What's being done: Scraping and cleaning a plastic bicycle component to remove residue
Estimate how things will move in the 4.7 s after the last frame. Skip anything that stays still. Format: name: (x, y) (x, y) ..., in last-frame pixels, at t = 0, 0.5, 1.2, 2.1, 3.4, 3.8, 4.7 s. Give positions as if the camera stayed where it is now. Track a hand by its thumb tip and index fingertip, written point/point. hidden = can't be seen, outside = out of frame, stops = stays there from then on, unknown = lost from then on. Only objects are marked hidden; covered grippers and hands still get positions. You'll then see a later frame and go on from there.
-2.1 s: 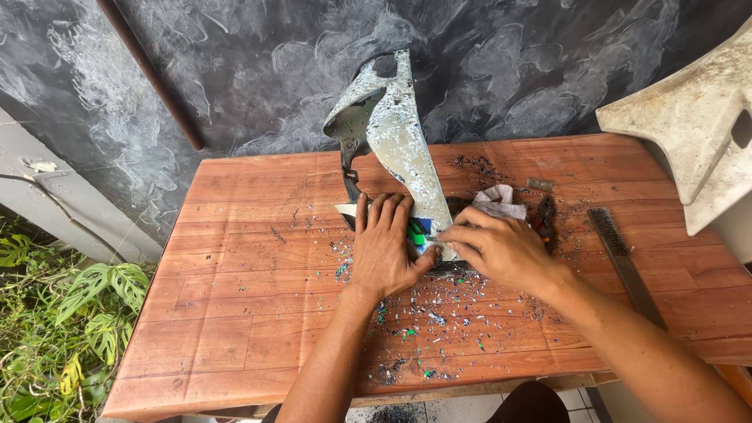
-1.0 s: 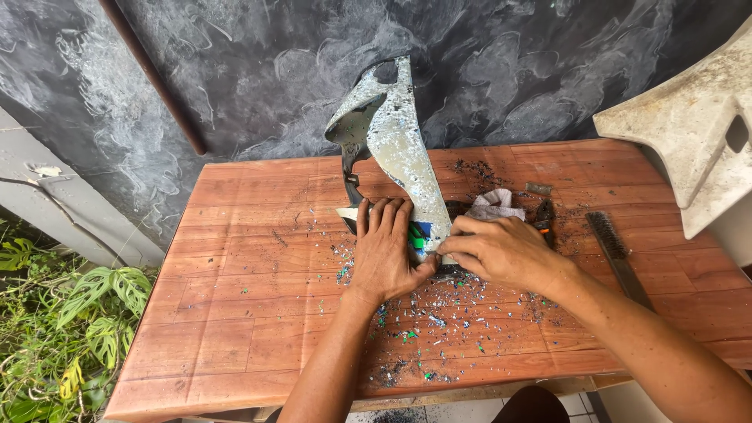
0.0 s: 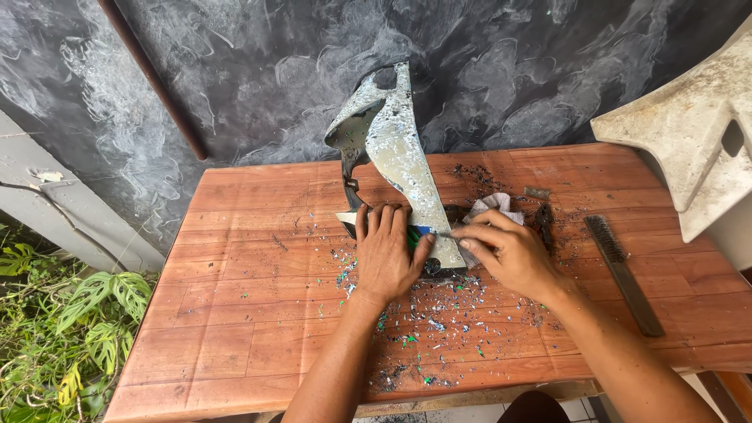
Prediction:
left hand: (429, 239)/(409, 214) (436, 252)/(410, 214) (435, 256)/(411, 216) (435, 254)/(411, 216) (432, 250)/(411, 214) stops
right hand: (466, 240)/(457, 234) (456, 249)/(449, 247) (456, 248)/(448, 246) (458, 246)/(451, 249) (453, 244)/(445, 245) (454, 245)/(445, 245) (449, 244)/(440, 242)

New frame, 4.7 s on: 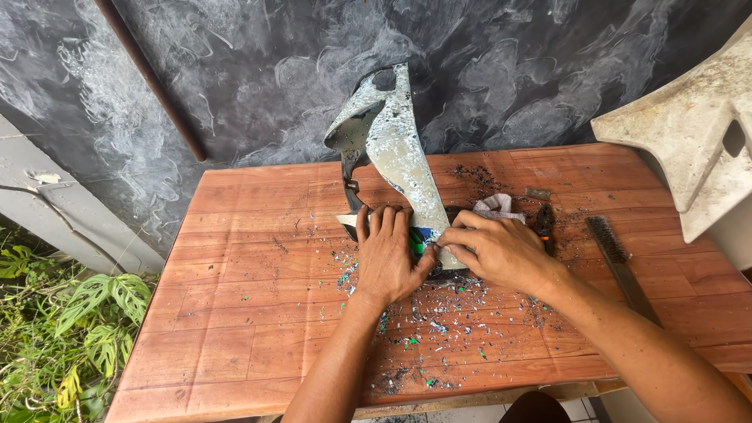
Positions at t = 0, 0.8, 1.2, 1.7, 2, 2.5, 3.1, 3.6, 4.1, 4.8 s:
small metal scraper blade: (434, 242) (432, 244) (430, 239) (445, 220) (443, 240) (440, 236) (441, 241) (438, 242) (437, 234) (442, 228)
left hand: (431, 250)/(410, 217) (430, 252)/(410, 217) (428, 246)/(411, 217) (419, 222)/(409, 220) (433, 252)/(411, 221) (439, 247)/(412, 222) (438, 254)/(412, 222) (437, 254)/(411, 223) (434, 244)/(411, 221) (420, 225)/(409, 224)
right hand: (451, 245)/(442, 244) (453, 244)/(443, 245) (447, 247)/(436, 245) (458, 224)/(446, 214) (461, 244)/(454, 240) (456, 241)/(451, 242) (460, 244)/(454, 245) (458, 243)/(451, 243) (454, 240)/(446, 241) (459, 233)/(451, 227)

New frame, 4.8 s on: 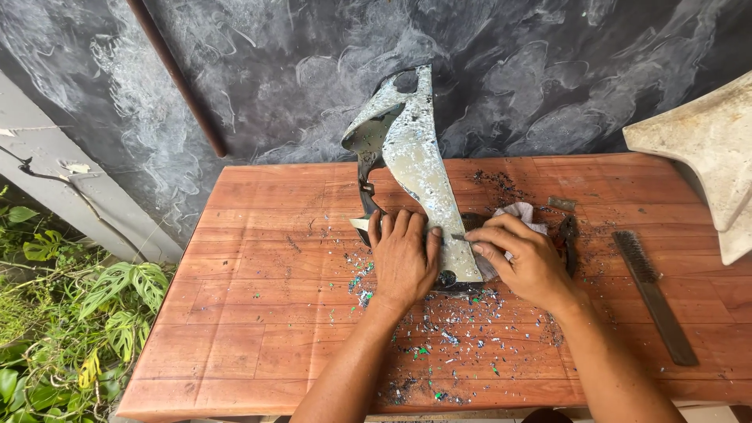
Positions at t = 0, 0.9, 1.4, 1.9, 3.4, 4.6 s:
left hand: (436, 232)/(425, 230) (453, 257)/(426, 229) (451, 249)/(426, 232) (453, 259)/(427, 231) (449, 253)/(426, 229) (447, 252)/(425, 229)

